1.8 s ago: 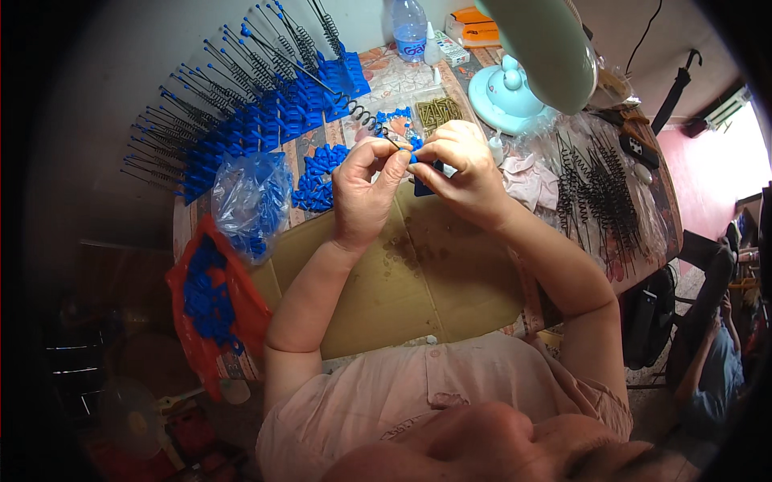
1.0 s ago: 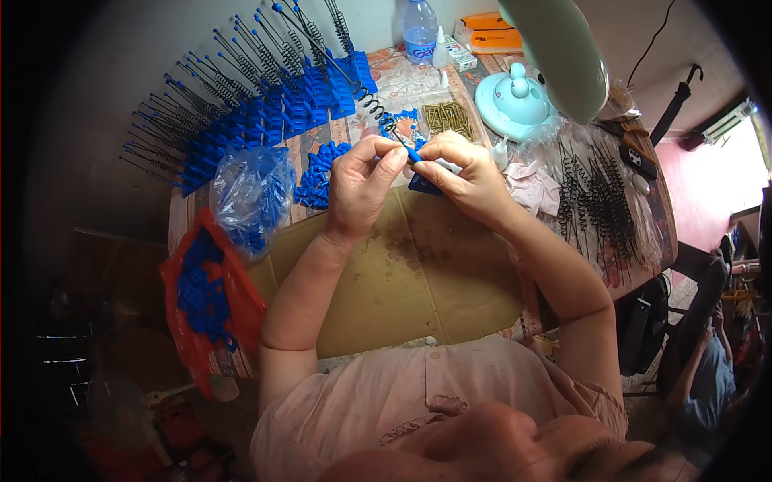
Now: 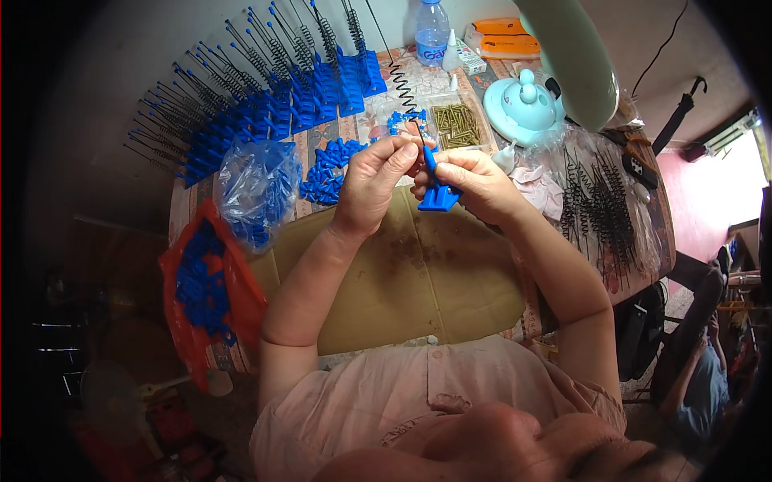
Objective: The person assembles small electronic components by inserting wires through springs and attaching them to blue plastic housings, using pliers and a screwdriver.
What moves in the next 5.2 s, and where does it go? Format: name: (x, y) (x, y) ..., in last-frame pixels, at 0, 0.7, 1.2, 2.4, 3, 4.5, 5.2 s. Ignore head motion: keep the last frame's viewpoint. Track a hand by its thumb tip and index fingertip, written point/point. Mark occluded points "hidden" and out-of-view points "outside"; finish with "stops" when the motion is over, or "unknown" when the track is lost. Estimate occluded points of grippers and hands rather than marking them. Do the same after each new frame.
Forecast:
blue plastic housing with black spring rod: (438, 195) (438, 199) (430, 192) (432, 192) (421, 192) (342, 231) (341, 232)
left hand: (407, 147)/(430, 146) (414, 154)/(426, 156) (411, 153)/(418, 152) (421, 167)/(421, 150) (415, 161)/(414, 158) (349, 221)/(342, 213) (348, 220)/(343, 215)
right hand: (438, 166)/(417, 178) (441, 167)/(415, 177) (431, 171)/(416, 172) (432, 170)/(418, 173) (424, 179)/(414, 174) (337, 207)/(329, 190) (340, 207)/(332, 194)

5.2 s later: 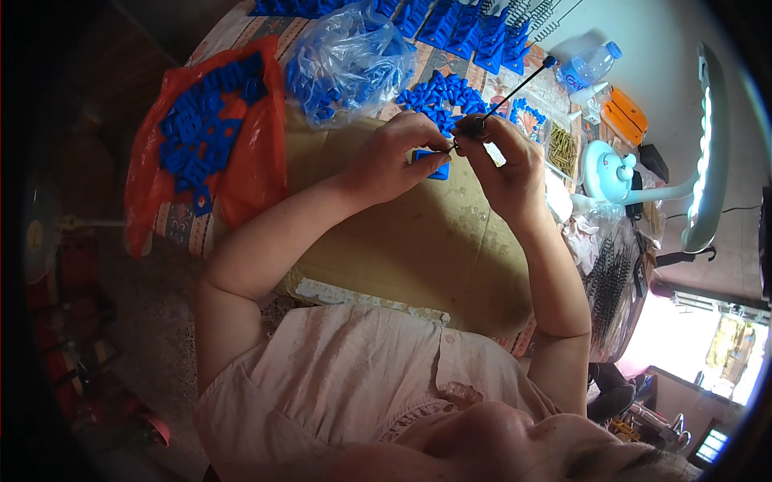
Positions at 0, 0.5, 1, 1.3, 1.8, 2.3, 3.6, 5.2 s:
left hand: (441, 159)/(442, 151) (442, 159)/(441, 151) (444, 159)/(440, 151) (445, 160)/(441, 151) (430, 141)/(426, 133) (442, 154)/(440, 137) (447, 162)/(445, 151) (447, 162)/(445, 153)

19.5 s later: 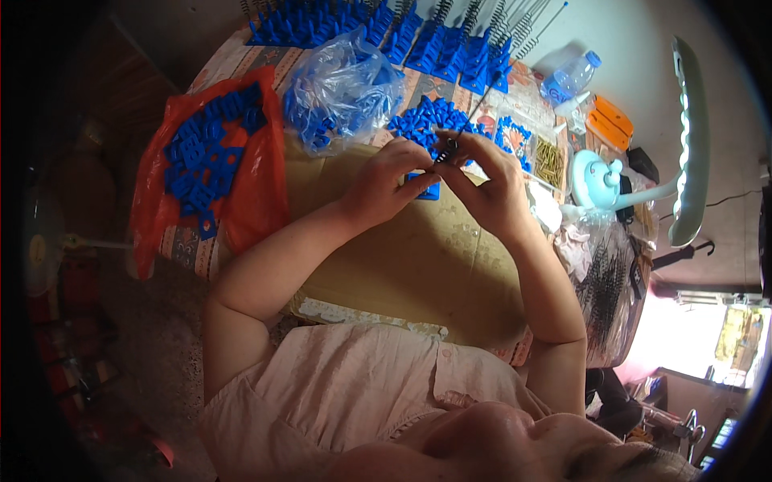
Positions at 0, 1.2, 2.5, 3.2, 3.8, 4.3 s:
blue plastic housing with black spring rod: (426, 188) (486, 180) (520, 166) (474, 173) (422, 186) (424, 188)
left hand: (434, 180)/(429, 171) (484, 131)/(488, 138) unknown
right hand: (442, 168)/(445, 134) (499, 194)/(485, 169) (544, 169)/(495, 168) (544, 170)/(493, 162) (541, 176)/(494, 177) (405, 305)/(394, 292)

